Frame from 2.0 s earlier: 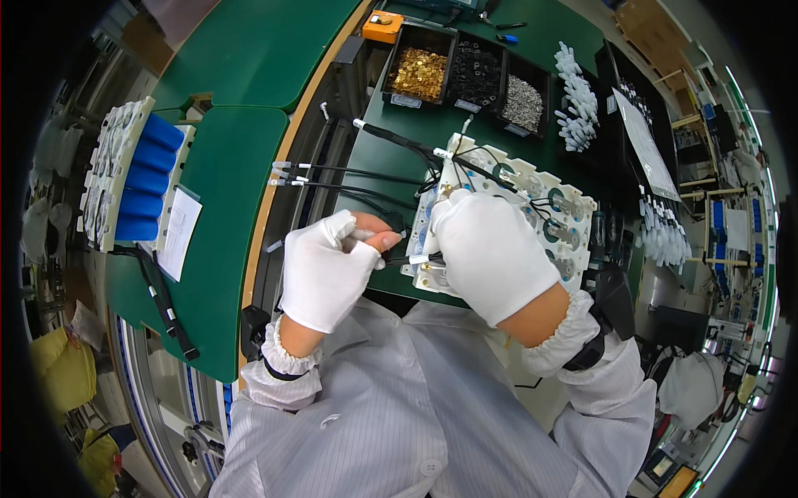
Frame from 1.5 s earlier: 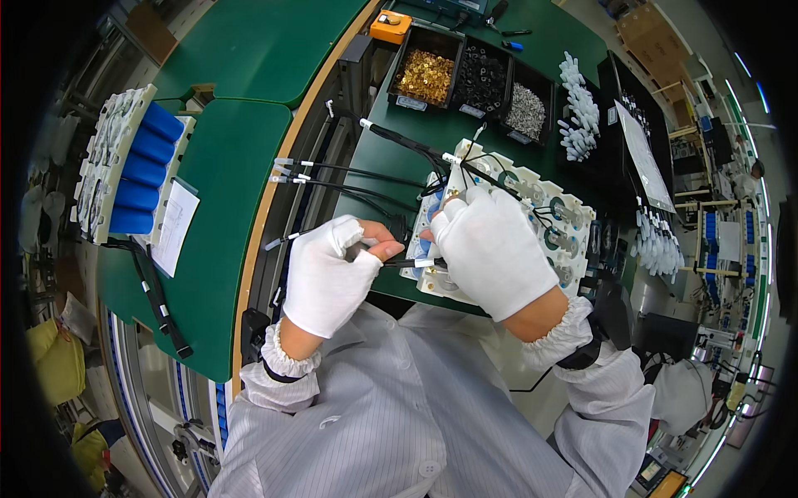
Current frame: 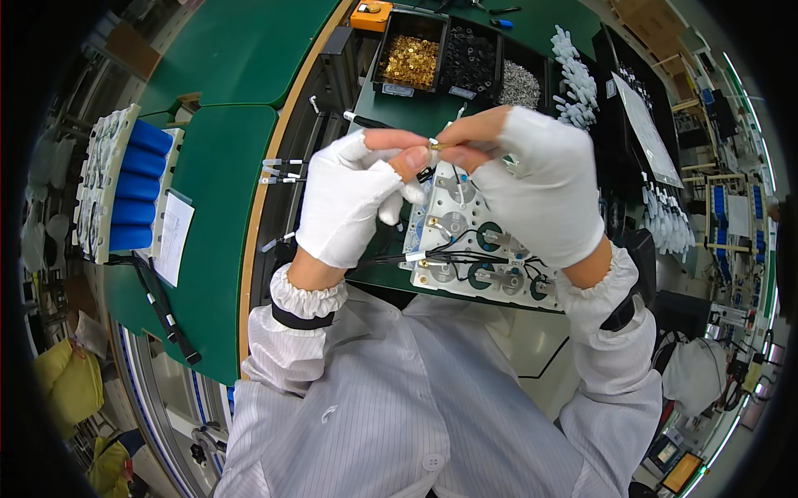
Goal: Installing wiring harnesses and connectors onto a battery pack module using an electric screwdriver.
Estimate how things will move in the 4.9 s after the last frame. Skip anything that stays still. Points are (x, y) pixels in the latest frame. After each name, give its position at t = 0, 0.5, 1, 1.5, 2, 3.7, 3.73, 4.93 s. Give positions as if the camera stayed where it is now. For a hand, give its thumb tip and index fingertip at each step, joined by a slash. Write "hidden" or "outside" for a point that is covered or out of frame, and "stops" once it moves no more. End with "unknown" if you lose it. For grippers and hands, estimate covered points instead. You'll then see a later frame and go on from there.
small brass standoff: (435, 144) (451, 151) (455, 160) (454, 155) (454, 185) hidden hidden hidden
left hand: (425, 155)/(422, 152) (445, 146)/(441, 159) (457, 155)/(455, 179) (449, 140)/(449, 185) (455, 183)/(449, 205) (427, 141)/(429, 135) (411, 120)/(415, 117) (412, 64)/(414, 61)
right hand: (457, 156)/(445, 140) (477, 162)/(472, 145) (493, 177)/(482, 158) (489, 176)/(475, 156) (482, 204)/(467, 189) (460, 171)/(459, 155) (457, 174)/(455, 160) (462, 152)/(486, 155)

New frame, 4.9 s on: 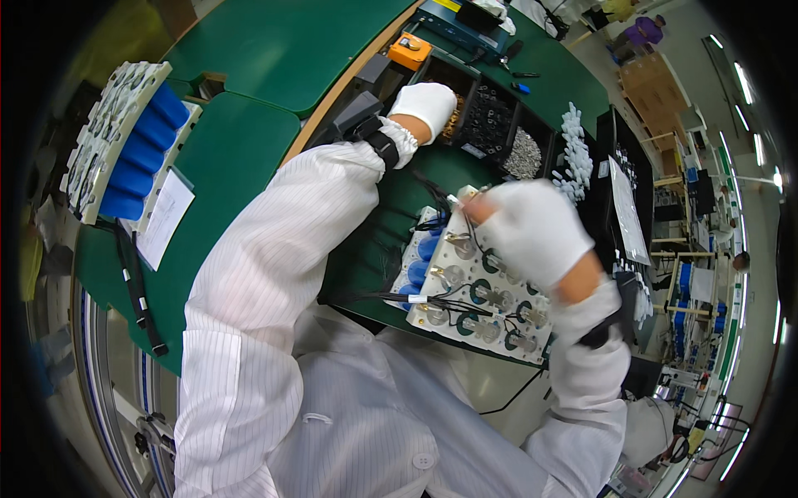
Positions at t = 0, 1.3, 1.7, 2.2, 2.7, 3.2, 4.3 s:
small brass standoff: hidden hidden hidden hidden (448, 192) (478, 172) (500, 163)
left hand: (437, 110)/(439, 107) (443, 97)/(437, 93) (443, 107)/(440, 109) (421, 205)/(416, 201) (442, 194)/(440, 191) (465, 167)/(462, 166) (468, 201)/(475, 184)
right hand: (474, 213)/(492, 218) (484, 223)/(490, 219) (476, 198)/(478, 190) (466, 213)/(467, 204) (467, 209)/(469, 199) (489, 183)/(489, 171) (502, 169)/(501, 164)

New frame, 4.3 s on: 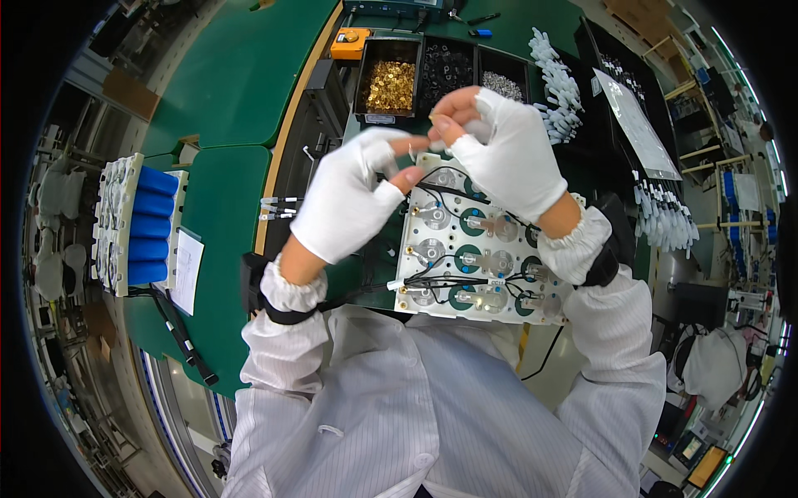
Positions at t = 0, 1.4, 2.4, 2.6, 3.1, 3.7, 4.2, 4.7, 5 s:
teal electric screwdriver with socket bit: hidden hidden (625, 269) (631, 286) (716, 321) (520, 46) (480, 43) (489, 138) (481, 133)
small brass standoff: (433, 118) (420, 159) stops
left hand: (419, 170)/(423, 150) (407, 204)/(408, 192) (421, 231)/(427, 186) (423, 234)/(430, 180) (428, 230)/(427, 181) (436, 235)/(434, 183) (442, 249)/(434, 206) (439, 250)/(435, 215) (436, 255)/(432, 221)
right hand: (441, 124)/(440, 118) (441, 177)/(436, 173) (622, 275)/(634, 278) (627, 289)/(624, 294) (753, 373)/(768, 332) (461, 52)/(470, 63) (566, 11)/outside (500, 162)/(474, 78) (500, 145)/(467, 78)

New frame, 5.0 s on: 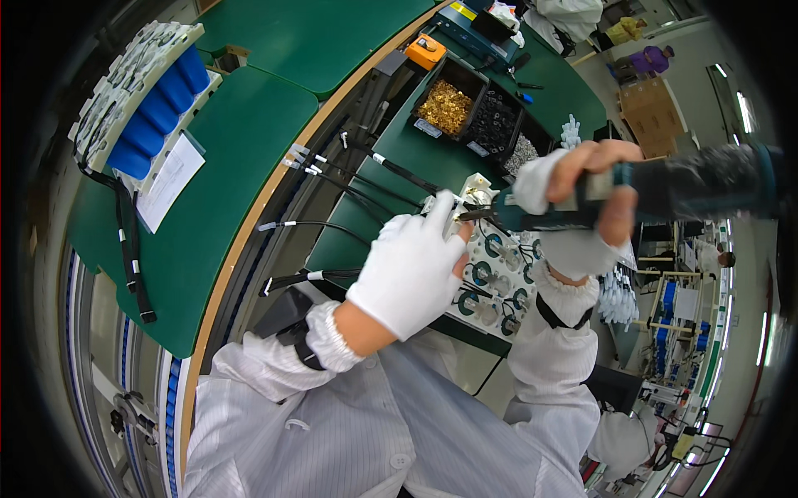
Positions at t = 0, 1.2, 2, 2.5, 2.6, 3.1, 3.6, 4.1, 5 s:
teal electric screwdriver with socket bit: (630, 193) (626, 305) (566, 393) (613, 353) (573, 373) (606, 278) stops
black plastic cable clamp: hidden hidden hidden hidden hidden (485, 121) hidden hidden (494, 298)
left hand: (457, 260)/(462, 230) (429, 321)/(438, 286) (429, 314)/(434, 289) (506, 108)/(502, 104) (490, 137)/(490, 124) (485, 120)/(484, 114) (500, 87)/(490, 83) (429, 198)/(433, 213) (487, 300)/(488, 280)
right hand: (623, 200)/(599, 154) (658, 374)/(633, 281) (611, 397)/(602, 303) (592, 381)/(601, 378) (562, 378)/(568, 382) (594, 288)/(584, 296) (502, 152)/(510, 143) (517, 147)/(519, 145) (495, 291)/(510, 278)

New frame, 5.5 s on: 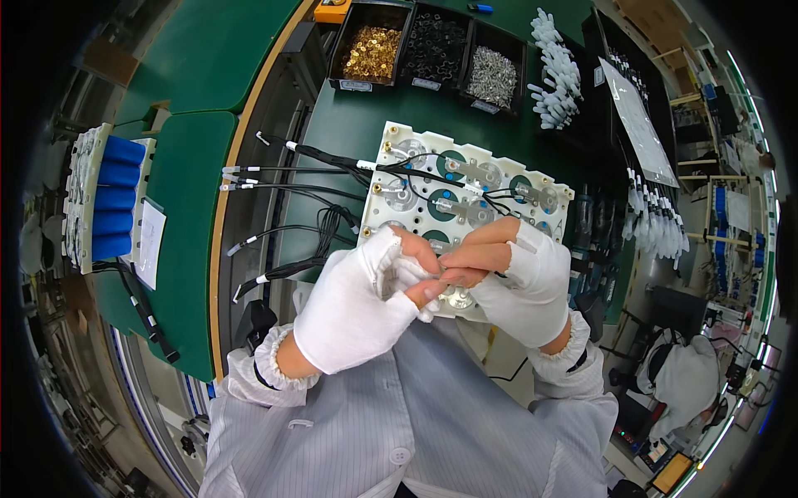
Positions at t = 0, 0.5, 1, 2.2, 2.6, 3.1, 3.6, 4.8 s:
taped teal electric screwdriver with green bit: (601, 224) (601, 224) (601, 224) hidden hidden (598, 253) (657, 375) (508, 117)
black wiring harness with white labels: (335, 159) (335, 159) (335, 159) (354, 160) (350, 153) (347, 162) (391, 158) (296, 138)
black plastic cable clamp: (444, 277) (443, 266) (443, 256) (367, 160) (367, 161) (368, 163) (406, 160) (411, 172)
left hand: (433, 287)/(428, 268) (430, 271)/(439, 246) (436, 298)/(453, 267) (359, 163)/(356, 157) (357, 162)/(359, 153) (365, 170)/(354, 158) (387, 172)/(374, 158) (368, 173)/(370, 161)
right hand: (447, 280)/(447, 260) (464, 283)/(475, 264) (446, 281)/(463, 273) (398, 170)/(405, 158) (439, 223)/(450, 206) (582, 283)/(594, 277) (657, 411)/(636, 371) (671, 220)/(438, 115)

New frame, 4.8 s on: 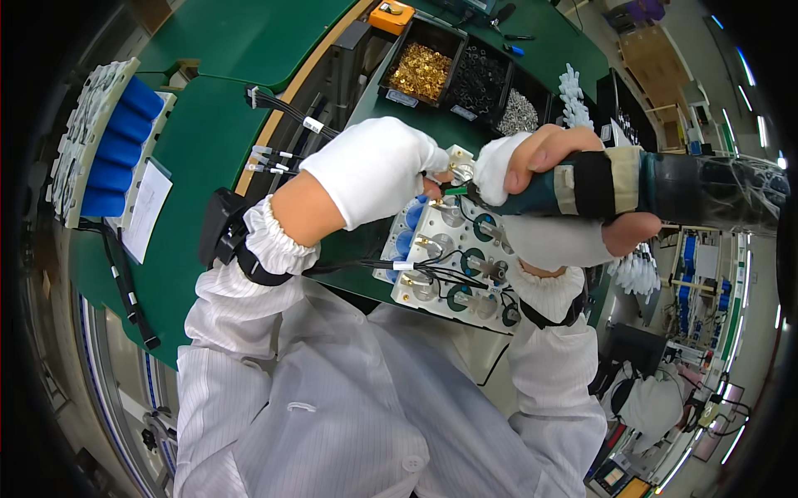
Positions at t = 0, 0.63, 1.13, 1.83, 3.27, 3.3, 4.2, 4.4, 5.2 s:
taped teal electric screwdriver with green bit: (623, 187) (610, 136) (642, 171) (572, 93) (594, 272) stops
black wiring harness with white labels: (327, 132) (323, 135) (401, 172) stops
black plastic cable clamp: hidden hidden hidden hidden (461, 66) (462, 66) hidden hidden (486, 226)
left hand: (416, 182)/(421, 172) (413, 183)/(423, 183) (451, 231)/(448, 182) (442, 229)/(435, 197) (459, 70)/(461, 62) (458, 70)/(460, 62) (424, 181)/(419, 170) (418, 187)/(421, 176) (481, 230)/(478, 221)
right hand: (673, 255)/(546, 158) (605, 193)/(476, 129) (654, 250)/(511, 129) (549, 106)/(474, 99) (579, 289)/(583, 287) (584, 282)/(583, 277) (509, 100)/(513, 100) (517, 102)/(522, 102) (497, 238)/(503, 226)

